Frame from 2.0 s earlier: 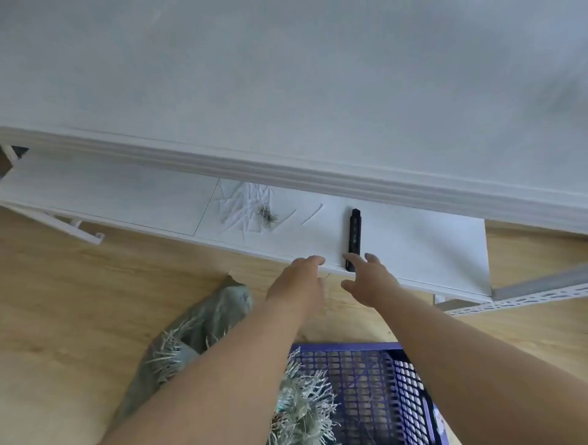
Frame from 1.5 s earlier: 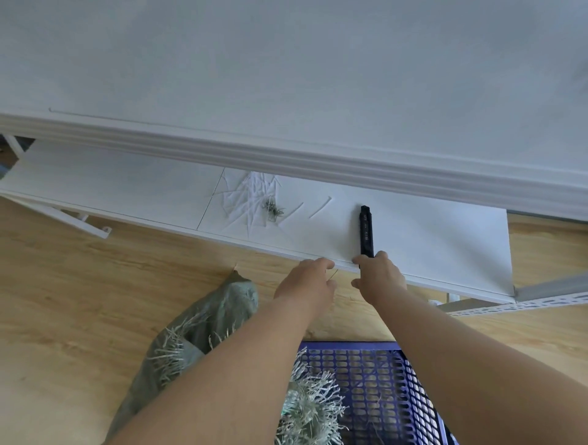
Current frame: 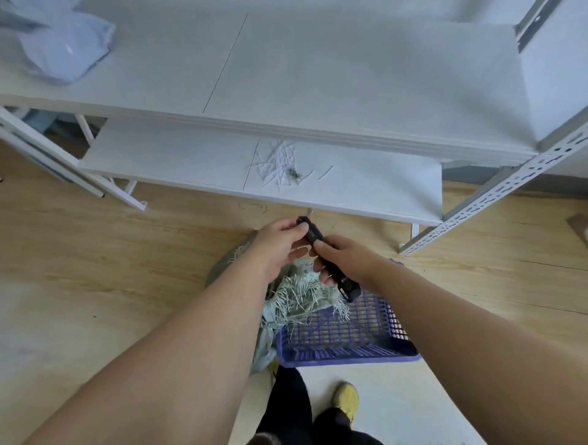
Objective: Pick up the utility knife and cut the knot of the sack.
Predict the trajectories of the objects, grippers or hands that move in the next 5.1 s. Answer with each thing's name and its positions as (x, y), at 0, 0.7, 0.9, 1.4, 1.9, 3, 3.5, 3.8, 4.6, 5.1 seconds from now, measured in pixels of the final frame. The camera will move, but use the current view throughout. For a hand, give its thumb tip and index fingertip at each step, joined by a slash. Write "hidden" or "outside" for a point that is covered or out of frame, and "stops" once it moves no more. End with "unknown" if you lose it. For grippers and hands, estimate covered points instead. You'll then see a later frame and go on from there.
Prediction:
black utility knife: (328, 259) (326, 298) (320, 305) (235, 324) (247, 351) (279, 281) (276, 271) (259, 268) (254, 281) (244, 282)
green woven sack: (274, 298) (274, 298) (274, 298) (274, 298) (274, 298) (256, 308) (248, 309) (244, 314) (242, 307) (243, 308)
left hand: (308, 228)/(310, 224) (288, 271)/(290, 269) (288, 274)/(290, 273) (221, 286)/(221, 287) (231, 311)/(232, 314) (264, 275)/(258, 268) (243, 288)/(246, 291) (248, 291)/(248, 286) (223, 282)/(223, 284) (224, 285)/(223, 290)
right hand: (314, 245)/(310, 256) (325, 301)/(323, 314) (315, 308)/(314, 319) (232, 319)/(229, 337) (241, 343)/(243, 354) (266, 282)/(266, 276) (260, 273)/(259, 267) (242, 273)/(240, 268) (239, 287)/(243, 285) (232, 291)/(230, 288)

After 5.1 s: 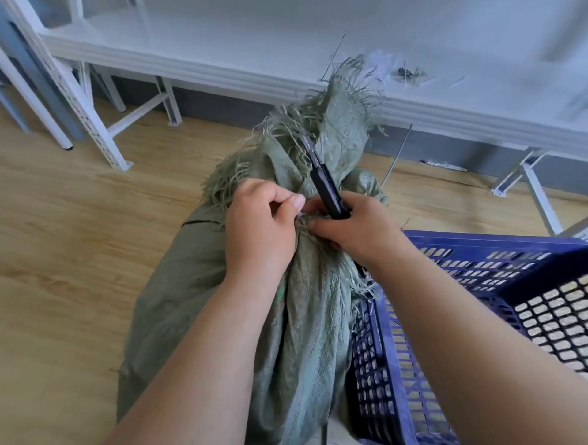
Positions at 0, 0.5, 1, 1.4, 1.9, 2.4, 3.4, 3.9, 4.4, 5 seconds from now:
black utility knife: (335, 206) (336, 197) (335, 197) (356, 206) (335, 231) (332, 240) (341, 205) (381, 216) (388, 211) (389, 222)
green woven sack: (280, 317) (282, 311) (272, 312) (268, 312) (275, 310) (272, 316) (281, 317) (285, 318) (299, 329) (299, 339)
white zip tie: (302, 214) (296, 210) (290, 207) (285, 205) (293, 202) (291, 201) (321, 194) (344, 212) (345, 219) (346, 227)
left hand: (294, 195)/(294, 205) (315, 184)/(312, 165) (298, 213)/(300, 201) (291, 212)/(294, 205) (296, 208)/(302, 202) (297, 206)/(300, 202) (312, 214)/(317, 206) (317, 232)/(326, 234) (358, 216)/(352, 198) (348, 228)/(343, 224)
right hand: (307, 221)/(305, 211) (304, 209)/(317, 211) (303, 213)/(307, 208) (319, 198)/(329, 196) (320, 227)/(329, 228) (324, 240)/(327, 232) (310, 195)/(323, 203) (351, 196)/(350, 205) (356, 190)/(358, 202) (355, 203)/(361, 220)

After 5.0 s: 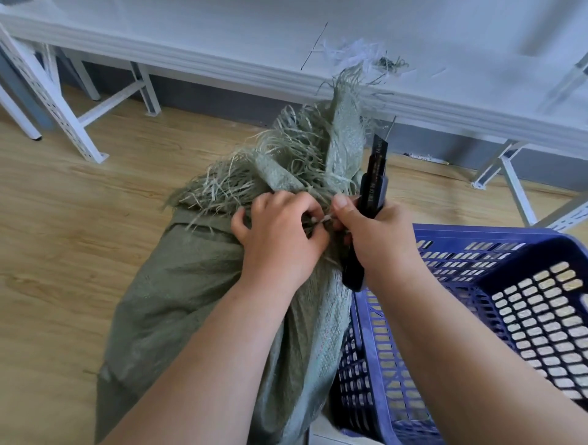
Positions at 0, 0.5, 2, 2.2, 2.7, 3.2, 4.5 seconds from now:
black utility knife: (367, 213) (358, 210) (317, 220) (317, 224) (307, 220) (311, 228) (305, 224)
green woven sack: (266, 335) (267, 325) (266, 322) (264, 321) (262, 325) (263, 328) (262, 324)
white zip tie: (323, 218) (322, 194) (321, 185) (318, 185) (313, 185) stops
left hand: (325, 220)/(320, 216) (313, 194)/(311, 195) (299, 196)/(298, 194) (295, 195)/(293, 193) (290, 193)/(288, 192) (292, 195)/(289, 193) (285, 197)/(284, 193)
right hand: (332, 194)/(338, 211) (333, 179)/(333, 192) (323, 192)/(319, 221) (320, 201)/(316, 224) (312, 192)/(308, 220) (315, 203)/(313, 230) (307, 201)/(302, 227)

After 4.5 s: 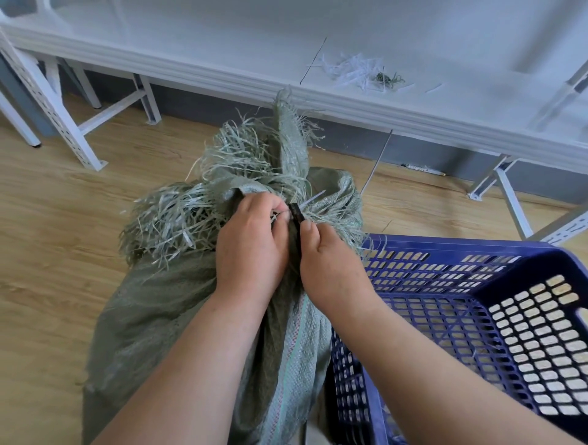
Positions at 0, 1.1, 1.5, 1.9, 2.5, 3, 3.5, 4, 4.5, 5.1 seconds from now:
black utility knife: (301, 239) (292, 233) (286, 231) (286, 227) (332, 231) (338, 222) (349, 203) (413, 152) (390, 165) (429, 179)
green woven sack: (257, 339) (254, 344) (251, 342) (254, 342) (238, 323) (228, 328) (244, 324) (256, 307) (249, 308) (249, 308)
white zip tie: (310, 201) (300, 200) (297, 198) hidden hidden hidden hidden (330, 159) (310, 157) (399, 109)
left hand: (282, 211)/(281, 207) (277, 211)/(277, 209) (270, 209)/(270, 207) (276, 209)/(274, 209) (274, 196)/(270, 199) (197, 175)/(190, 122) (300, 218)/(312, 194) (264, 189)/(290, 156) (289, 176)/(301, 174) (343, 140)/(335, 124)
right hand: (304, 216)/(299, 242) (296, 214)/(293, 237) (291, 216)/(290, 238) (293, 215)/(291, 236) (301, 217)/(305, 207) (315, 208)/(314, 194) (306, 194)/(312, 196) (378, 122)/(375, 133) (352, 144)/(354, 146) (399, 149)/(402, 160)

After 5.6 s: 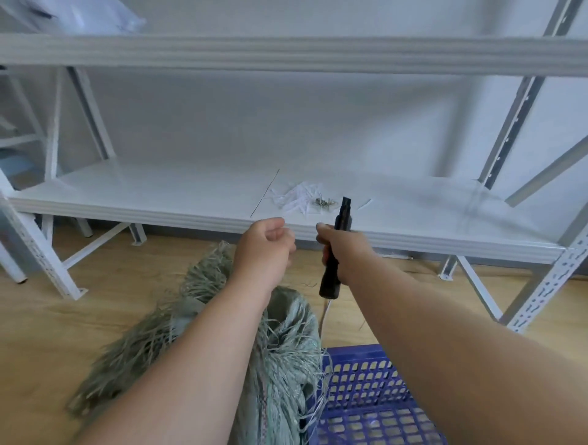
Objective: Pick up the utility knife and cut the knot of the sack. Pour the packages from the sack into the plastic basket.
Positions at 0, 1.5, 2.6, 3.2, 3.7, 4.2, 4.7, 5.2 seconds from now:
black utility knife: (337, 248) (281, 373) (395, 387) (427, 398) (441, 410) (413, 431) (405, 408) (354, 382)
green woven sack: (248, 376) (248, 376) (260, 427) (266, 439) (267, 440) outside outside outside
left hand: (288, 231)/(283, 216) (192, 357)/(195, 343) (379, 352)/(336, 327) (364, 441)/(372, 378) (393, 428)/(412, 418) (339, 391)/(341, 385) outside/(364, 432) (250, 379)/(248, 357)
right hand: (315, 229)/(319, 236) (269, 362)/(266, 342) (372, 355)/(387, 357) (428, 418)/(423, 401) (428, 411)/(420, 397) (409, 442)/(398, 410) (395, 413)/(387, 393) (338, 381)/(332, 376)

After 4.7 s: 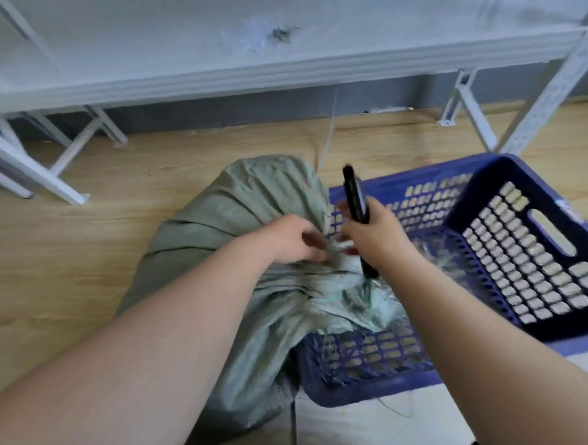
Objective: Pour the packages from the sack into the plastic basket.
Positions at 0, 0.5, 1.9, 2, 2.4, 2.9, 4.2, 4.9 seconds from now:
black utility knife: (359, 220) (308, 204) (280, 216) (282, 218) (283, 218) (274, 217) outside outside
green woven sack: (243, 280) (247, 285) (233, 301) (233, 303) (232, 305) (218, 292) hidden outside
left hand: (327, 256)/(325, 246) (225, 226)/(223, 210) (179, 235)/(172, 236) (178, 240)/(180, 235) (177, 250)/(182, 247) (123, 225)/(134, 223) unknown
right hand: (350, 226)/(343, 211) (292, 207)/(287, 203) (263, 226)/(266, 219) (264, 228)/(268, 219) (265, 228)/(269, 220) (259, 231)/(256, 225) outside outside

